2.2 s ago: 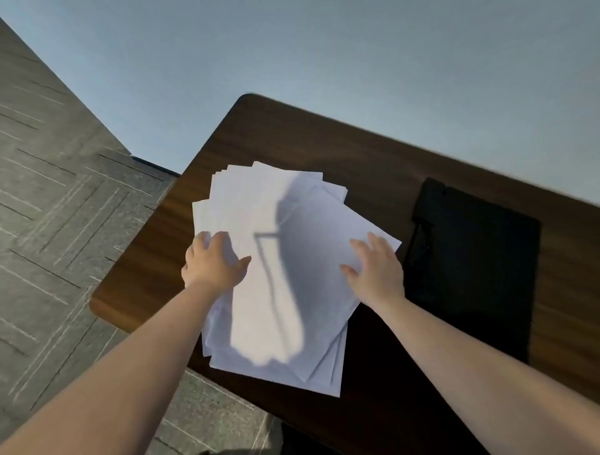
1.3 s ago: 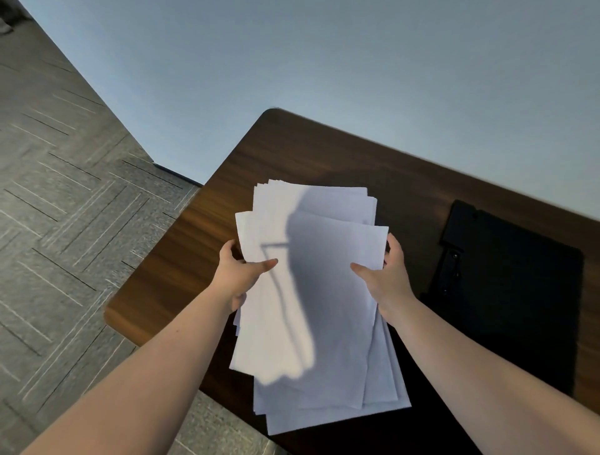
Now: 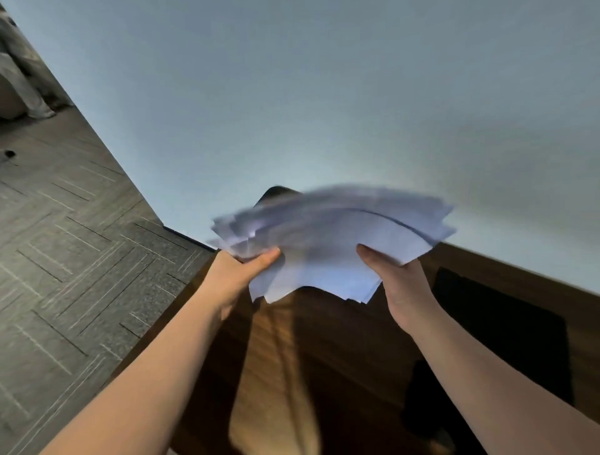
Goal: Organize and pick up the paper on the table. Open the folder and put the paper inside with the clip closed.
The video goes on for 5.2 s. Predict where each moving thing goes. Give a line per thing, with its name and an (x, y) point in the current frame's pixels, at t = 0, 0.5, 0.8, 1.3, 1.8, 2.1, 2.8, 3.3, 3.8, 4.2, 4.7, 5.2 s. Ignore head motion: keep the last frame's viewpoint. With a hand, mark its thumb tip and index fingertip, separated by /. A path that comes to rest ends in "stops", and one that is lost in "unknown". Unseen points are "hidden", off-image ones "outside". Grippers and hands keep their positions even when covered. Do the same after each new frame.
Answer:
stack of white paper: (326, 244) (315, 248) (321, 233) (324, 239) (317, 232) (315, 234) (340, 279) (396, 345) (499, 387) outside (555, 428) (539, 409)
black clip folder: (502, 342) (502, 342) (502, 342) (502, 342) (502, 342) (502, 342) (502, 342) (502, 342) (549, 375) (581, 398) (492, 361) (482, 343)
left hand: (284, 249)/(275, 237) (248, 211)/(242, 209) (251, 201)/(276, 201) (258, 193)/(260, 189) (221, 168)/(237, 173) (264, 185)/(265, 190) (309, 255)/(310, 261) (362, 309)/(368, 315) (447, 328)/(425, 333) (469, 368)/(432, 341) (397, 331)/(377, 314) (470, 346)/(442, 304)
right hand: (356, 251)/(362, 234) (355, 245)/(364, 225) (359, 238)/(363, 218) (359, 239)/(367, 221) (357, 234)/(363, 216) (356, 236)/(350, 224) (378, 248)/(376, 244) (425, 316)/(421, 309) (541, 360)/(542, 355) outside outside (585, 390)/(588, 388)

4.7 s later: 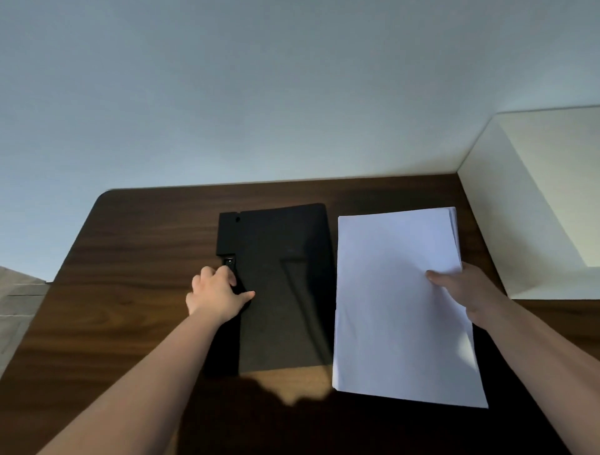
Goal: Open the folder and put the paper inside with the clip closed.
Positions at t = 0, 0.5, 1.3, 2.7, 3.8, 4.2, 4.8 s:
stack of white paper: (403, 305) (392, 295) (392, 294) (318, 287) (298, 283) (285, 282) (280, 276)
black clip folder: (279, 289) (269, 283) (270, 277) (218, 287) stops
left hand: (254, 289)/(234, 282) (323, 270)/(295, 243) (333, 267)/(297, 237) (133, 266)/(91, 234) (231, 256)/(225, 272) (221, 258)/(214, 276) (225, 257)/(212, 275)
right hand: (425, 276)/(432, 269) (415, 263)/(422, 258) (417, 260)/(424, 254) (336, 254)/(345, 248) (318, 247)/(323, 241) (303, 246)/(308, 241) (299, 243)/(300, 238)

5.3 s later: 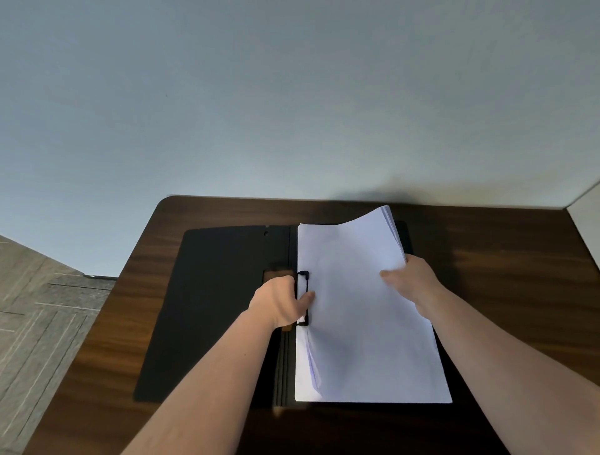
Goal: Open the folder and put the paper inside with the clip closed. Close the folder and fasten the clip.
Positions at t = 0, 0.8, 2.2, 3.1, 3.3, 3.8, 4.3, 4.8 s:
stack of white paper: (361, 310) (360, 312) (363, 316) (368, 320) (367, 318) (381, 317) (444, 327) (323, 277)
black clip folder: (281, 311) (283, 313) (282, 314) (287, 320) (284, 312) (290, 297) (382, 306) (364, 307)
left hand: (310, 289)/(291, 299) (304, 284)/(289, 301) (249, 284)/(225, 273) (209, 305)/(140, 328) (197, 285)/(147, 299) (267, 237)/(248, 247) (440, 260)/(411, 284) (321, 289)/(289, 286)
right hand: (382, 274)/(387, 265) (365, 290)/(353, 280) (385, 290)/(392, 269) (403, 287)/(409, 261) (407, 290)/(407, 259) (432, 296)/(425, 257) (448, 291)/(442, 270) (413, 310)/(415, 273)

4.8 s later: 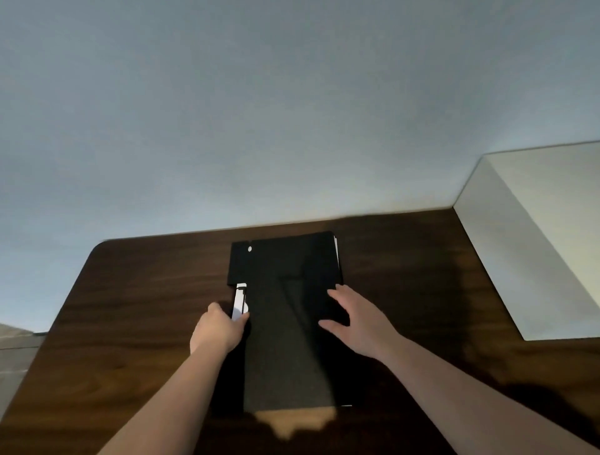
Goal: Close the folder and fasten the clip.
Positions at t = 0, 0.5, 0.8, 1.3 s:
stack of white paper: (240, 300) (310, 288) (357, 275) (378, 273)
black clip folder: (286, 321) (356, 294) (401, 282) (425, 280)
left hand: (247, 311)/(220, 312) (303, 293)/(300, 282) (344, 282)/(346, 271) (364, 280)/(365, 276)
right hand: (321, 317)/(326, 283) (348, 313)/(349, 283) (391, 290)/(398, 264) (412, 282)/(421, 260)

